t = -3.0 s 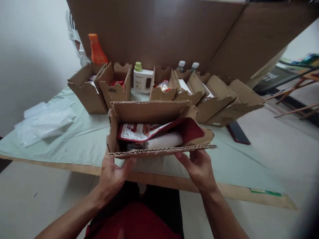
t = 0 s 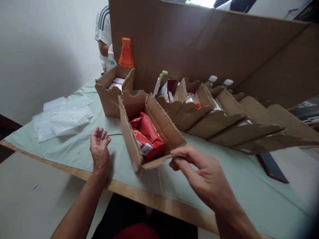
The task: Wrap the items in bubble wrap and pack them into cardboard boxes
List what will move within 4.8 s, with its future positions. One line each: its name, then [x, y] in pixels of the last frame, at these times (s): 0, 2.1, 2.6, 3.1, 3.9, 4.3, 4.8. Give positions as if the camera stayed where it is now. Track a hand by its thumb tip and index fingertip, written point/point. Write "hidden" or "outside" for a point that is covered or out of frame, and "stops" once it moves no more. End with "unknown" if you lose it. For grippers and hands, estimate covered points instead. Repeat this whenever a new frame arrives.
cardboard box with red snack bags: [148, 134] [200, 132] stops
long narrow bubble wrap strip: [70, 118] [70, 118] [69, 114] [84, 129] [166, 183] [161, 187] [172, 182]
left hand: [110, 138]/[102, 128] [168, 159]/[163, 137] [83, 118]/[77, 111] [54, 120]/[60, 122] [132, 164]/[120, 148] [128, 180]/[114, 158] [132, 167]/[128, 151]

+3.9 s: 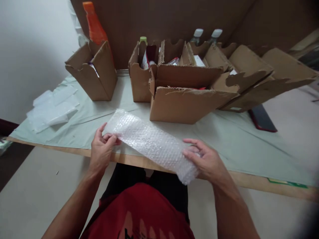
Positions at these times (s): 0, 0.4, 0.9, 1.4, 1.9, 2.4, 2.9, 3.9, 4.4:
long narrow bubble wrap strip: [152, 145] [152, 151] [158, 144] [159, 140] [160, 141] [158, 140] [161, 135] [163, 141] [134, 151]
left hand: [118, 133]/[108, 123] [116, 146]/[105, 133] [120, 137]/[117, 125] [138, 139]/[142, 129] [142, 145]/[145, 135] [122, 135]/[120, 137] [138, 134]/[138, 125] [124, 134]/[123, 134] [126, 105]/[129, 98]
right hand: [180, 150]/[178, 141] [196, 141]/[197, 137] [195, 141]/[191, 135] [168, 138]/[166, 129] [210, 147]/[210, 139] [195, 137]/[194, 137] [184, 136]/[184, 126] [194, 142]/[194, 142] [137, 189]/[130, 179]

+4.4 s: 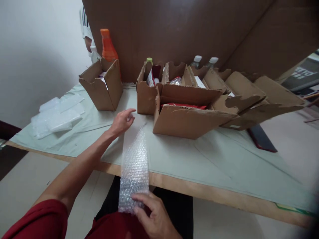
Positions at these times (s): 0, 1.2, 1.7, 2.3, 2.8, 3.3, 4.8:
long narrow bubble wrap strip: [135, 165] [135, 142] [136, 140] [137, 142] [134, 148] [134, 152] [154, 188]
left hand: [130, 117]/[133, 110] [122, 158]/[122, 143] [123, 165]/[126, 155] [123, 156]/[125, 149] [124, 157]/[127, 151] [125, 159]/[128, 153] [161, 196]/[163, 183]
right hand: [136, 210]/[129, 196] [144, 170]/[146, 155] [140, 165]/[135, 162] [138, 165]/[136, 159] [140, 166]/[137, 158] [141, 159]/[140, 154] [157, 182]/[155, 179]

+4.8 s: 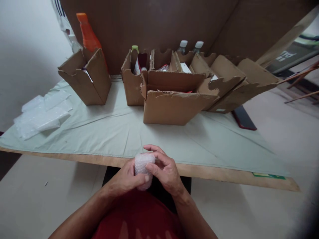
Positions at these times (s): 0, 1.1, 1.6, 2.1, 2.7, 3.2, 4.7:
cardboard box with red snack bags: [174, 99] [174, 99] [174, 99] [178, 99] [175, 97] [177, 101] [172, 131]
long narrow bubble wrap strip: [144, 170] [152, 164] [166, 158] [159, 126] [154, 102] [155, 100] [140, 137]
left hand: [151, 177]/[154, 166] [154, 166]/[162, 153] [161, 167]/[170, 158] [151, 104]/[159, 96] [148, 109]/[153, 99] [152, 109]/[143, 95] [149, 155]/[147, 163]
right hand: [146, 164]/[145, 163] [164, 155]/[157, 138] [176, 157]/[172, 154] unknown

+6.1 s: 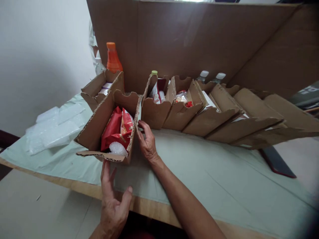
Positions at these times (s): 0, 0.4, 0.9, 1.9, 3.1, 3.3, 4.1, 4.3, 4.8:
cardboard box with red snack bags: [112, 129] [122, 112] [129, 99] stops
cardboard box with white and purple tissue packs: [102, 87] [102, 87] [102, 87] [102, 87] [136, 157] [136, 154] [198, 136] [197, 133] [194, 134]
long narrow bubble wrap strip: [118, 148] [126, 123] hidden hidden hidden hidden hidden hidden hidden
left hand: [127, 182]/[107, 162] [132, 152]/[119, 131] [140, 136]/[131, 121] [104, 164]/[108, 156] [110, 180]/[103, 165] [114, 173]/[107, 163] [156, 150]/[157, 141] [156, 150]/[154, 137] [90, 170]/[98, 161]
right hand: [137, 131]/[136, 122] [142, 133]/[139, 132] [143, 136]/[138, 133] [111, 111]/[109, 98] [187, 175]/[186, 148] [162, 183]/[169, 156] [199, 160]/[201, 159] [198, 159]/[201, 158] unknown

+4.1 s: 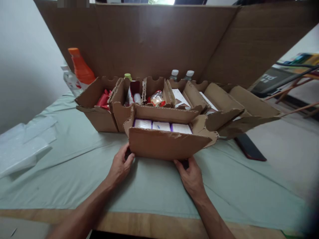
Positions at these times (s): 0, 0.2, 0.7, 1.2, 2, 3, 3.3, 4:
wide bubble wrap sheet: [20, 154] [20, 154] [20, 154] outside [132, 183] [148, 212] [150, 221] [147, 211]
left hand: [132, 154]/[133, 144] [133, 155]/[131, 141] [50, 193]/[62, 180] [13, 168]/[3, 156] outside/[130, 201] [117, 217]/[123, 215] [100, 209]/[116, 205] [144, 200]/[146, 179]

